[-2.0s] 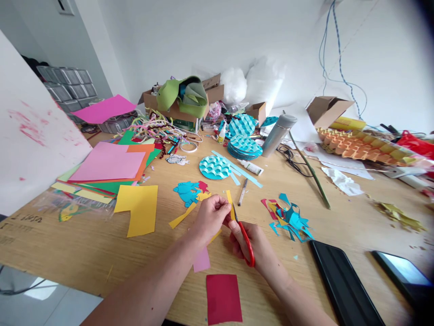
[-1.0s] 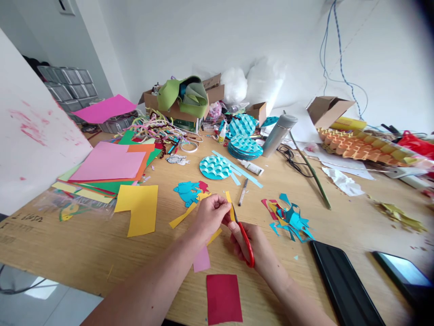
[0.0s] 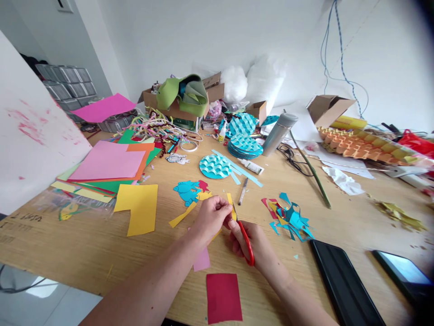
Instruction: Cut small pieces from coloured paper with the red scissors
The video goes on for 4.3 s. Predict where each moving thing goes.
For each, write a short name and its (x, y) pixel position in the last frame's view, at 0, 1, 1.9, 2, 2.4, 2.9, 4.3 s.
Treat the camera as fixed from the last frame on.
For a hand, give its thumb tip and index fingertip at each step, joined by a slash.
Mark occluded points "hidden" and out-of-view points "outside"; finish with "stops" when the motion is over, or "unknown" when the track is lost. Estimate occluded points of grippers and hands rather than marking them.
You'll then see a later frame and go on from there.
red-handled scissors: (243, 234) (243, 234) (244, 233) (244, 233) (275, 218) (266, 215) (247, 216)
yellow paper strip: (231, 206) (231, 207) (232, 207) (232, 207) (228, 205) (226, 208) (211, 196)
left hand: (233, 206)/(230, 209) (234, 207)/(230, 210) (235, 208)/(231, 211) (235, 208)/(231, 211) (229, 199)/(224, 202) (227, 201)/(223, 200) (213, 192)/(211, 190)
right hand: (225, 221)/(232, 241) (225, 219)/(231, 239) (227, 219)/(232, 239) (228, 219)/(232, 239) (256, 204)/(259, 222) (260, 209)/(263, 211) (243, 213)/(243, 215)

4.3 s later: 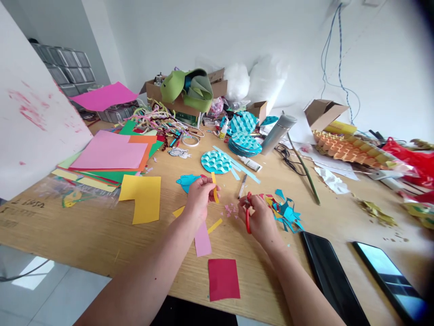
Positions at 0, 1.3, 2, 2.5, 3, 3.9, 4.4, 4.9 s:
red-handled scissors: (247, 208) (243, 211) (234, 212) (271, 204) (265, 209) (266, 208) (272, 204) (273, 206)
yellow paper strip: (215, 188) (217, 190) (217, 189) (222, 194) (233, 216) (236, 205) (244, 204) (232, 198)
left hand: (217, 185)/(214, 183) (218, 187)/(216, 185) (218, 187)/(216, 184) (223, 193)/(223, 190) (243, 214)/(239, 212) (241, 204)/(235, 204) (236, 199)/(240, 199) (235, 195)/(240, 196)
right hand: (243, 205)/(243, 207) (239, 206)/(239, 209) (235, 209)/(234, 213) (267, 199)/(271, 202) (244, 204)/(251, 202) (246, 202)/(252, 202) (252, 198)/(255, 205) (255, 198)/(253, 204)

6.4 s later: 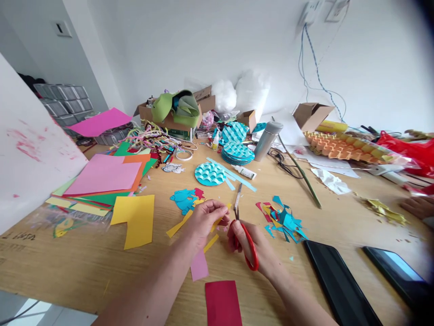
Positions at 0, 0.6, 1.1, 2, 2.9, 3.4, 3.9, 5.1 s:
red-handled scissors: (243, 236) (241, 237) (242, 237) (243, 236) (244, 236) (244, 236) (243, 235) (268, 217)
yellow paper strip: (222, 214) (223, 222) (223, 223) (223, 223) (222, 223) (222, 223) (222, 223) (229, 212)
right hand: (231, 222)/(231, 245) (224, 226)/(230, 245) (227, 223)/(230, 245) (228, 222)/(231, 244) (228, 222)/(231, 245) (226, 223)/(234, 246) (225, 224)/(235, 245) (256, 204)/(257, 214)

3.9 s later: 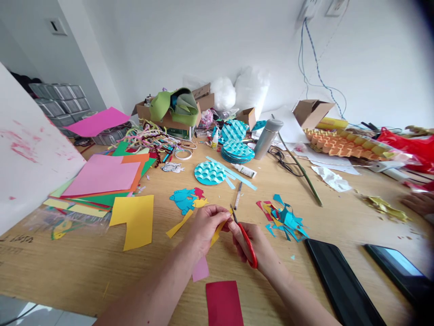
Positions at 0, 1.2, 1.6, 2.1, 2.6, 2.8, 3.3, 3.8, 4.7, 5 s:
red-handled scissors: (243, 235) (268, 216) (258, 219) (267, 220) (258, 221) (247, 234) stops
yellow paper strip: (222, 223) (229, 211) (231, 218) (230, 208) (219, 207) stops
left hand: (232, 214)/(230, 216) (232, 213)/(228, 216) (235, 219)/(231, 221) (235, 215)/(236, 214) (231, 210)/(231, 212) (226, 207)/(227, 208) (229, 210)/(231, 210) stops
right hand: (225, 224)/(236, 245) (257, 203)/(257, 213) (240, 212)/(242, 226) (248, 209)/(246, 221) (246, 209)/(237, 226) (234, 217)/(233, 242) (226, 224)/(234, 247) stops

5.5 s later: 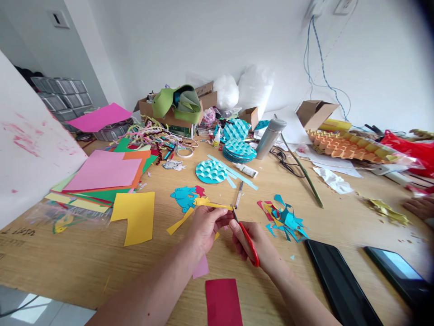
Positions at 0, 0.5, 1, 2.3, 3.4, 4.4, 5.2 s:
yellow paper strip: (218, 206) (218, 206) (220, 207) (222, 212) (222, 223) stops
left hand: (231, 209)/(232, 209) (231, 209)/(232, 209) (221, 197)/(217, 200) (228, 213)/(222, 213) (233, 215)/(229, 216) stops

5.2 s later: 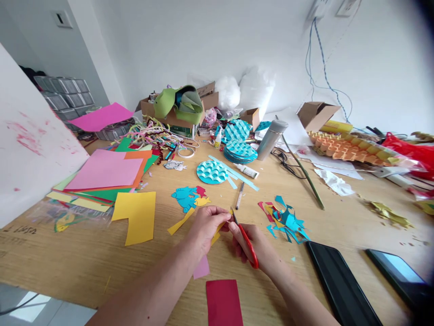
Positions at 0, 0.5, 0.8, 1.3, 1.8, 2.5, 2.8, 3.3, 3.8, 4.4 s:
yellow paper strip: (222, 224) (222, 224) (222, 224) (222, 225) (225, 215) (226, 220) (226, 221) (226, 221) (226, 218) (226, 216)
right hand: (225, 226)/(235, 246) (226, 225)/(235, 246) (226, 225)/(236, 247) (227, 224)/(237, 246) (227, 223)/(238, 245) (225, 229)/(236, 253) (224, 231)/(238, 255) (223, 230)/(238, 255) (222, 230)/(239, 253) (224, 230)/(240, 251)

